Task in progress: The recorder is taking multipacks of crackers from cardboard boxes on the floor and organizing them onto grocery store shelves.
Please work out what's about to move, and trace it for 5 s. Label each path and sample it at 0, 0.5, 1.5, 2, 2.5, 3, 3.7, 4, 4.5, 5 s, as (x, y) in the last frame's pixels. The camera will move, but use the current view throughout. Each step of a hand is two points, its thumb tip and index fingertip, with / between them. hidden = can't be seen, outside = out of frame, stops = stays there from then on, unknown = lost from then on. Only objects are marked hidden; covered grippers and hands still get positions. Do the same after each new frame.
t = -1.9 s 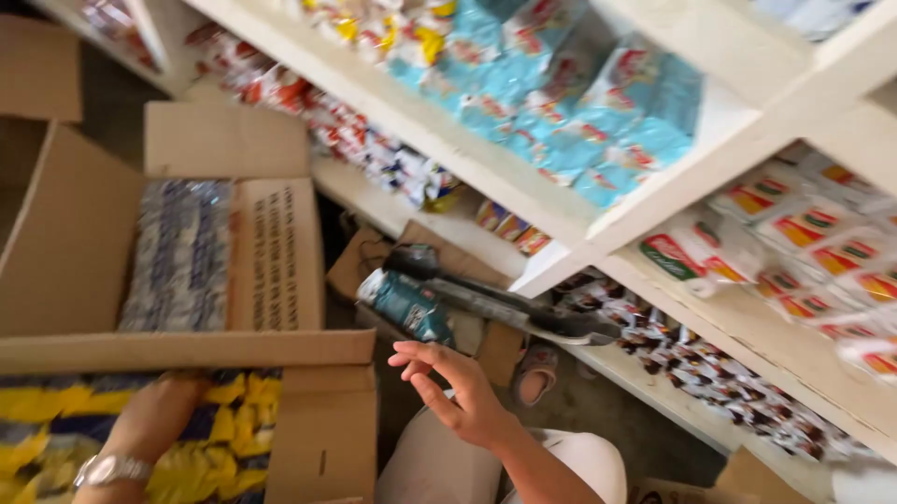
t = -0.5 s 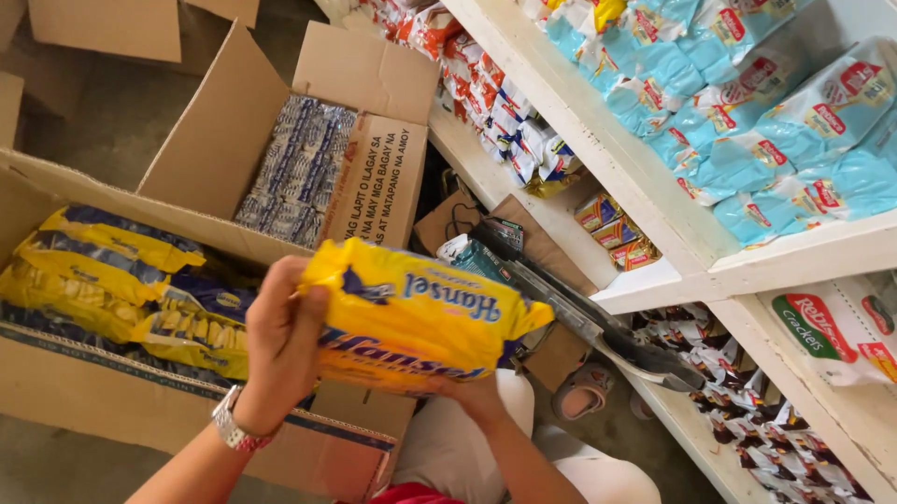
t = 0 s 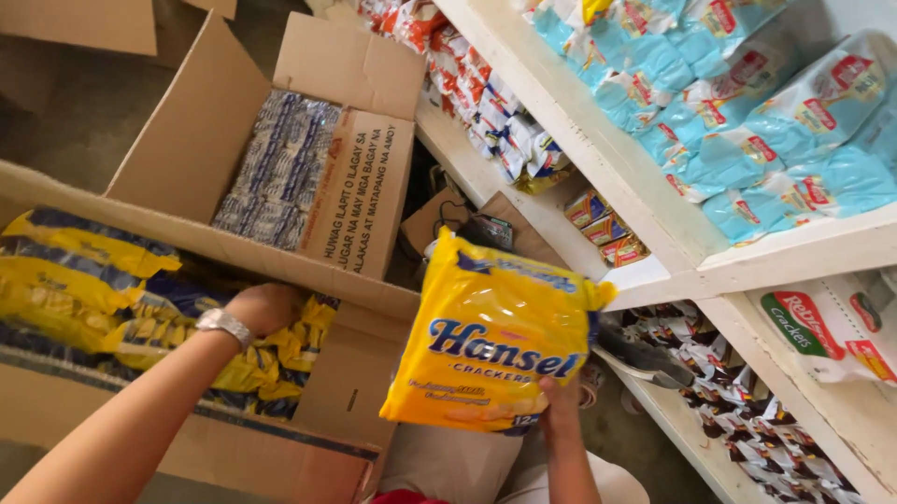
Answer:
yellow Hansel crackers multipack: (493, 336) (445, 361) (451, 373) (414, 370) (383, 397) (379, 394) (381, 389) (383, 392) stops
yellow Hansel crackers multipack: (171, 311) (171, 311) (171, 311) (171, 311) (171, 311) (190, 326) (201, 310) (167, 313) (199, 379) (216, 389)
left hand: (297, 320)/(302, 315) (327, 306)/(320, 296) (328, 340)/(346, 295) (312, 356)/(309, 307) (212, 404)/(189, 364) (231, 349)/(223, 324) (227, 316)/(228, 316) (168, 329)/(175, 327) (159, 382)/(150, 362) (177, 391)/(140, 382)
right hand: (543, 384)/(548, 342) (494, 393)/(501, 351) (495, 400)/(506, 357) (459, 393)/(464, 365) (432, 416)/(430, 398) (433, 404)/(431, 387) (430, 402)/(427, 385) (430, 403)/(428, 387) (432, 404)/(429, 387) (456, 364)/(461, 340)

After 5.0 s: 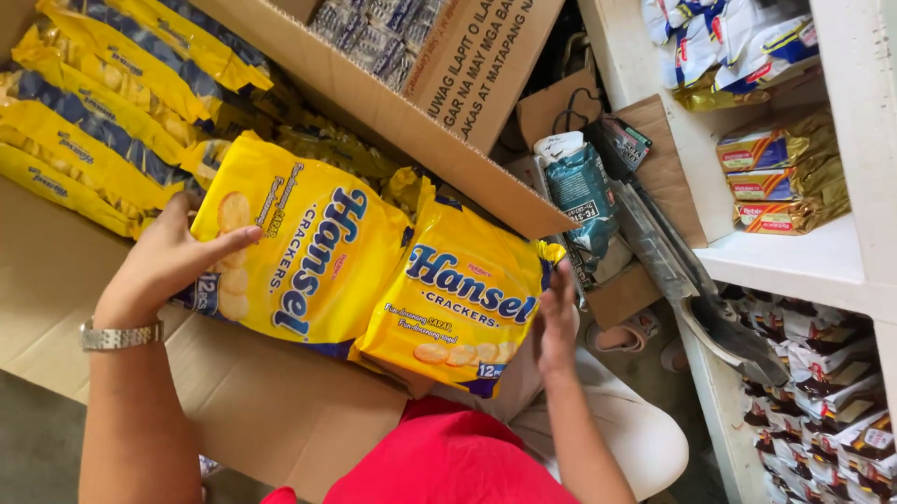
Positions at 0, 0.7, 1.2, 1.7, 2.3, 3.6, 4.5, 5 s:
yellow Hansel crackers multipack: (460, 294) (488, 341) (595, 317) (756, 497) hidden hidden hidden hidden
yellow Hansel crackers multipack: (297, 249) (344, 270) (391, 258) (308, 399) outside hidden hidden hidden
left hand: (253, 234)/(213, 210) (292, 251)/(303, 217) (344, 244)/(348, 245) (244, 396)/(272, 335) outside/(514, 407) outside unknown
right hand: (544, 293)/(550, 264) (535, 333)/(542, 278) (635, 335)/(621, 299) (767, 467)/(716, 403) unknown

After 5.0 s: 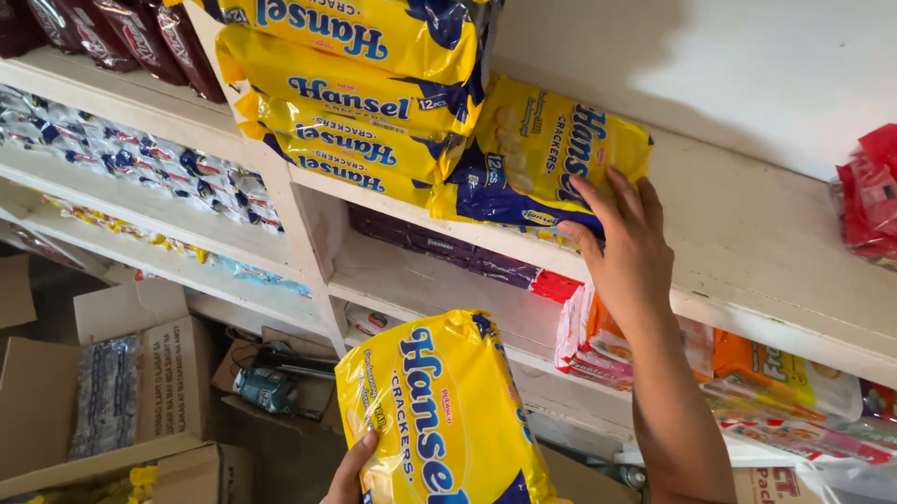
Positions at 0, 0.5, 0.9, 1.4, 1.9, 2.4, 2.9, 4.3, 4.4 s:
yellow Hansel crackers multipack: (554, 158) (544, 151) (551, 138) (569, 141) (569, 141) (569, 141) (569, 141) (588, 172) (585, 173)
yellow Hansel crackers multipack: (437, 417) (478, 379) (486, 368) (484, 361) (603, 299) (618, 173) (599, 109) (583, 89) (580, 91)
left hand: (365, 432)/(386, 412) (406, 389)/(428, 371) (413, 377)/(436, 363) (411, 363)/(431, 343) (521, 441)/(471, 265) (543, 253)/(504, 159) (528, 129)/(511, 75) (547, 137)/(580, 79) (546, 140)/(576, 79)
right hand: (556, 228)/(575, 179) (563, 202)/(576, 157) (567, 186)/(582, 142) (599, 296)/(624, 234) (701, 383)/(726, 295) (711, 249)/(735, 176) (680, 150)/(699, 103) (614, 158)/(626, 137) (609, 164)/(622, 142)

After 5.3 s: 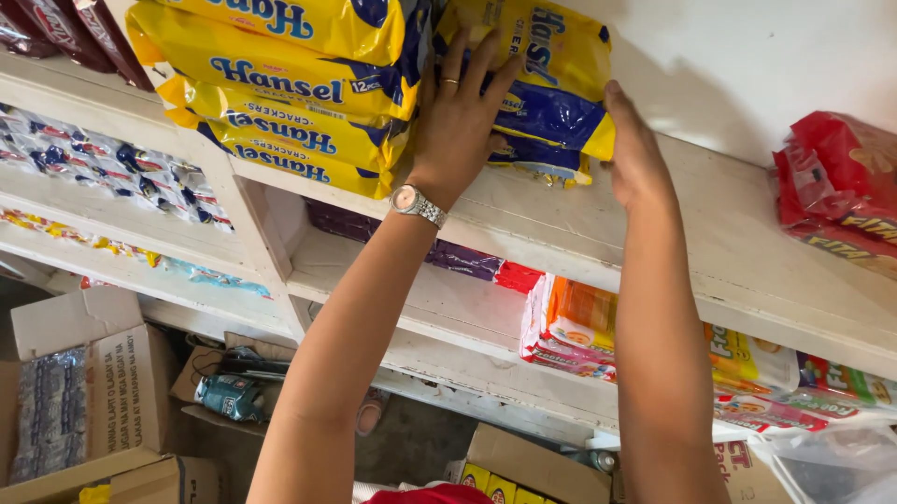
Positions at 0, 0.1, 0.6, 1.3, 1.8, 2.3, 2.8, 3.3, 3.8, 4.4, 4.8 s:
yellow Hansel crackers multipack: (540, 158) (540, 158) (539, 144) (505, 36) (515, 13) (572, 146) (533, 171) (563, 195) (530, 156) (528, 163) (519, 153)
yellow Hansel crackers multipack: (533, 77) (533, 65) (539, 63) (564, 61) (565, 52) (562, 73) (551, 96) (616, 112) (538, 72) (532, 67) (532, 64)
left hand: (492, 134)/(516, 63) (499, 135)/(514, 51) (476, 111)/(509, 58) (516, 118)/(466, 90) (486, 98)/(464, 53) (530, 116)/(555, 54) (486, 155)/(507, 69) (548, 216)/(559, 137) (483, 129)/(478, 52) (475, 134)/(493, 73) (502, 165)/(494, 159)
right hand: (604, 100)/(602, 81) (589, 116)/(590, 95) (562, 162)/(590, 100) (556, 87)/(617, 20) (571, 88)/(569, 58) (557, 134)/(542, 101) (575, 164)/(525, 174) (681, 144)/(628, 140) (618, 72)/(602, 78) (589, 87)/(593, 51) (542, 150)/(566, 85)

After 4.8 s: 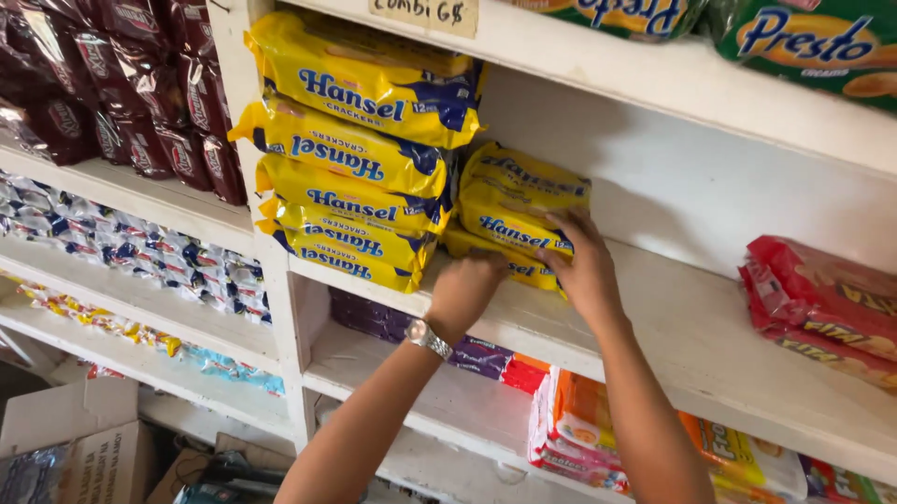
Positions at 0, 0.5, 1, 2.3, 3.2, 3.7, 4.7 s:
left hand: (502, 273)/(496, 268) (476, 252)/(500, 213) (474, 239)/(489, 212) outside outside outside outside
right hand: (534, 262)/(550, 216) (542, 281)/(586, 217) (555, 299)/(595, 234) (352, 494)/(351, 489) outside outside outside

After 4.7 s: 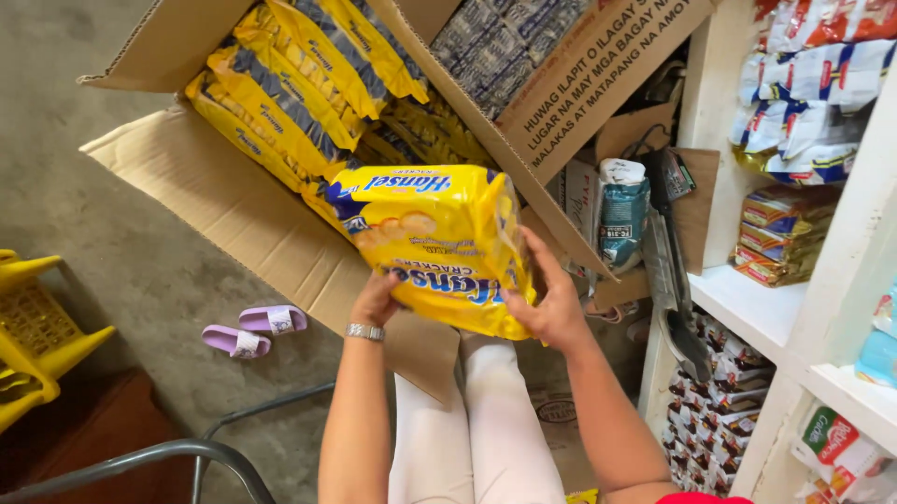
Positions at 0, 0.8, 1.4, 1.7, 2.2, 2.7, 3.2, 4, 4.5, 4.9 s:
yellow Hansel crackers multipack: (432, 249) (578, 293) outside outside outside outside hidden hidden hidden hidden
left hand: (400, 262)/(399, 238) (468, 298)/(467, 256) outside outside outside unknown
right hand: (504, 284)/(520, 223) (719, 400)/(635, 305) outside outside outside outside outside outside outside unknown

